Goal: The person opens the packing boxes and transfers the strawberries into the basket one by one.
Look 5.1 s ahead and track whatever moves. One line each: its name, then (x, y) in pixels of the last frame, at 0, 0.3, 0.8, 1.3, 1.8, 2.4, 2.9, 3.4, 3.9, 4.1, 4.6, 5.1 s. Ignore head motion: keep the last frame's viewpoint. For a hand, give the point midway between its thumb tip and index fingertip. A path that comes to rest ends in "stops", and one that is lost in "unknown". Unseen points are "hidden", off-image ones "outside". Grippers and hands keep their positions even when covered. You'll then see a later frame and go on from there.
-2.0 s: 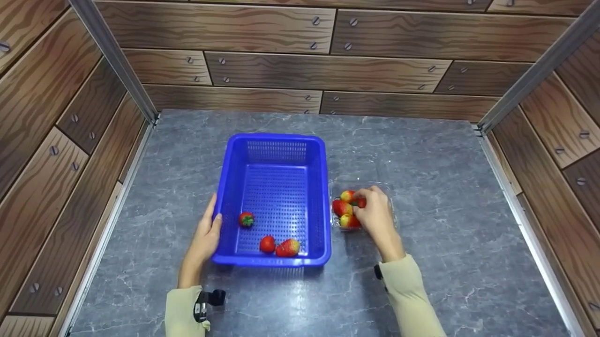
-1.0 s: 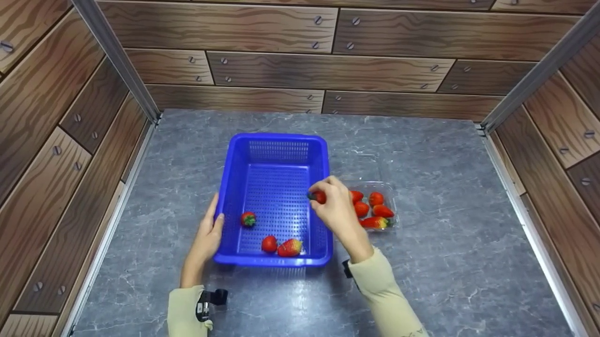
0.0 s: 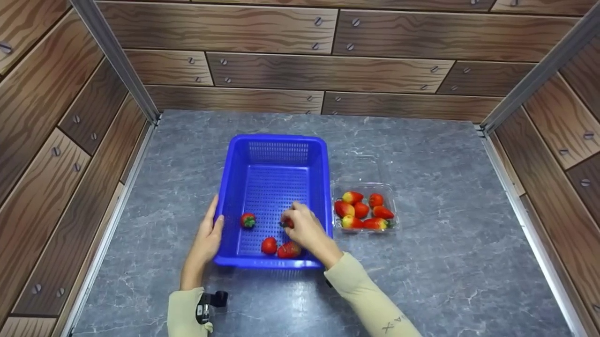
small red strawberry with green leaves: (288, 222) (287, 225) (287, 227) (288, 226) (288, 225) (295, 228) (303, 230) stops
right hand: (294, 228) (296, 234) (298, 236) (298, 234) (299, 234) (295, 227) (302, 205) (333, 191) (349, 204) (349, 208) stops

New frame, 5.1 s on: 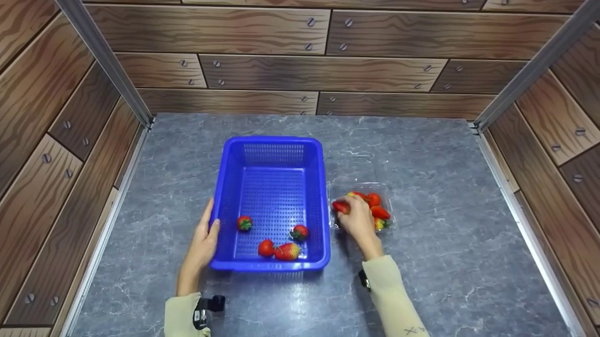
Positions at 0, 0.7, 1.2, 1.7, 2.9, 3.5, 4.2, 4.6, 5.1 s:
large red and yellow strawberry: (341, 207) (340, 194) (327, 189) (301, 193) (276, 224) (277, 228) (281, 232) stops
right hand: (346, 210) (343, 197) (330, 191) (305, 197) (284, 228) (288, 231) (290, 221) (313, 206) (346, 207)

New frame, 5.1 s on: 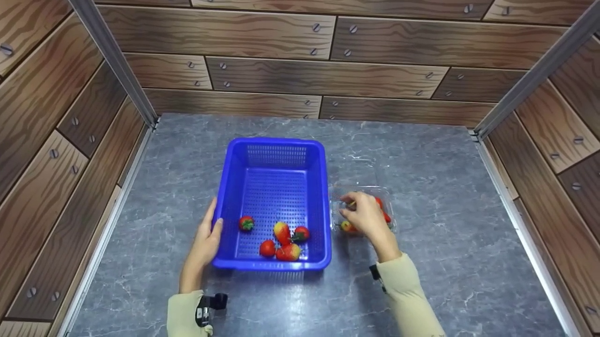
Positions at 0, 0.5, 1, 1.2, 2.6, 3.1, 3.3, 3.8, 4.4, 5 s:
large red and yellow strawberry: (349, 227) (348, 226) (349, 225) (349, 226) (340, 195) (319, 187) (308, 184) (289, 182) (272, 200) (274, 207)
right hand: (348, 209) (353, 222) (353, 225) (355, 227) (342, 198) (322, 189) (312, 187) (294, 188) (280, 205) (282, 211)

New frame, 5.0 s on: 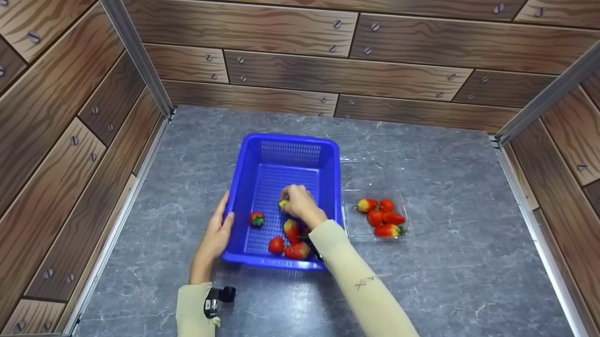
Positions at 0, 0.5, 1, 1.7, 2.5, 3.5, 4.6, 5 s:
large red and yellow strawberry: (367, 205) (367, 205) (367, 205) (367, 205) (367, 205) (361, 210) (363, 200) (356, 185)
right hand: (292, 208) (291, 210) (294, 189) (331, 173) (367, 197) (366, 214) (364, 204) (358, 189)

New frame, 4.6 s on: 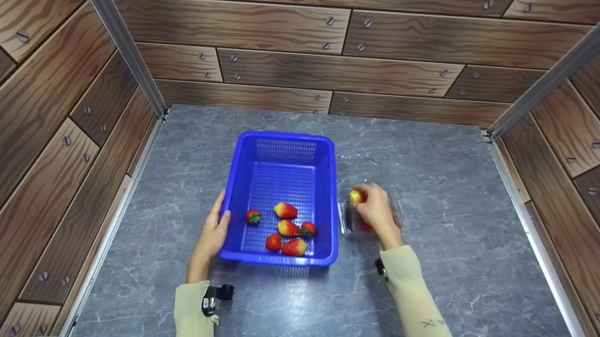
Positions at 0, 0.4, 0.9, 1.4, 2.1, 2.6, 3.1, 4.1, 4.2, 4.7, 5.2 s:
large red and yellow strawberry: (358, 196) (351, 181) (324, 170) (300, 174) (287, 184) (285, 193) (285, 197) (289, 199) stops
right hand: (360, 200) (353, 185) (326, 173) (305, 178) (296, 188) (297, 196) (293, 196) (319, 163) (325, 165) (348, 172) (369, 191)

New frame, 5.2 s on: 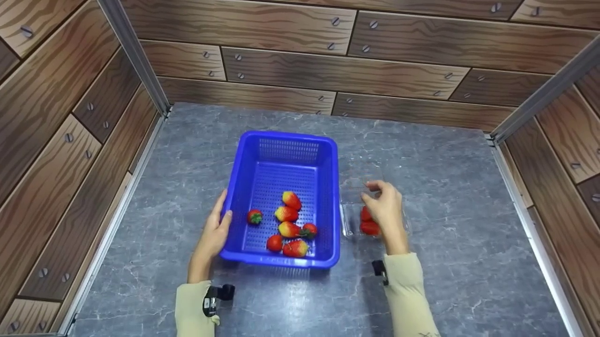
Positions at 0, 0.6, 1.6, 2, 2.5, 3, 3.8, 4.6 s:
small round red strawberry: (366, 214) (368, 212) (371, 206) (368, 192) (335, 185) (313, 192) (304, 206) (300, 212)
right hand: (372, 193) (375, 214) (375, 208) (370, 193) (337, 186) (317, 195) (312, 212) (313, 219)

